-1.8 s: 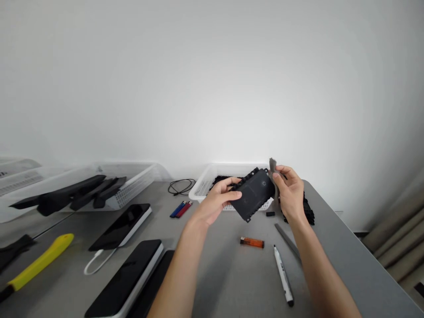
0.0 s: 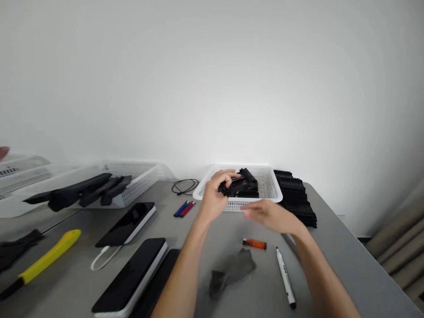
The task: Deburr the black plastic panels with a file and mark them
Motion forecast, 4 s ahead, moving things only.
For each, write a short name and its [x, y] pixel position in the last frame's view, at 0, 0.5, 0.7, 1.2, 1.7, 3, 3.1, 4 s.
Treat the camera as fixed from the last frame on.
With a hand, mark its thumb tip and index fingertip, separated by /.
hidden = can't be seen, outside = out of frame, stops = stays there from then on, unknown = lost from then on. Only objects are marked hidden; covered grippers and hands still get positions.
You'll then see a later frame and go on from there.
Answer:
black plastic panel: [238, 183] [257, 179] [256, 180] [246, 173] [249, 173] [245, 171] [245, 173] [252, 178]
white marker pen: [286, 276] [286, 276] [286, 276] [286, 276] [281, 228] [280, 183] [282, 191] [283, 185]
left hand: [234, 189]/[227, 192] [242, 181]/[243, 167] [245, 188]/[246, 174] [241, 183]/[240, 172] [242, 183]/[241, 171] [240, 179]/[236, 170] [239, 178]/[236, 170] [244, 184]/[243, 174]
right hand: [245, 216]/[240, 218] [265, 183]/[260, 173] [268, 183]/[264, 173] [282, 273]/[277, 256] [284, 235]/[283, 219] [262, 185]/[259, 191] [264, 187]/[260, 185] [269, 178]/[265, 182]

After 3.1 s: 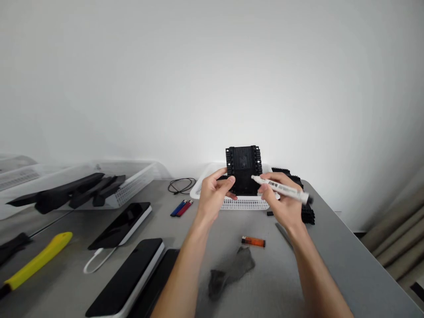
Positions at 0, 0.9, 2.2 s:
black plastic panel: [244, 170] [251, 175] [251, 176]
right hand: [263, 185]/[259, 183] [268, 175]/[264, 179] [275, 193]/[275, 202]

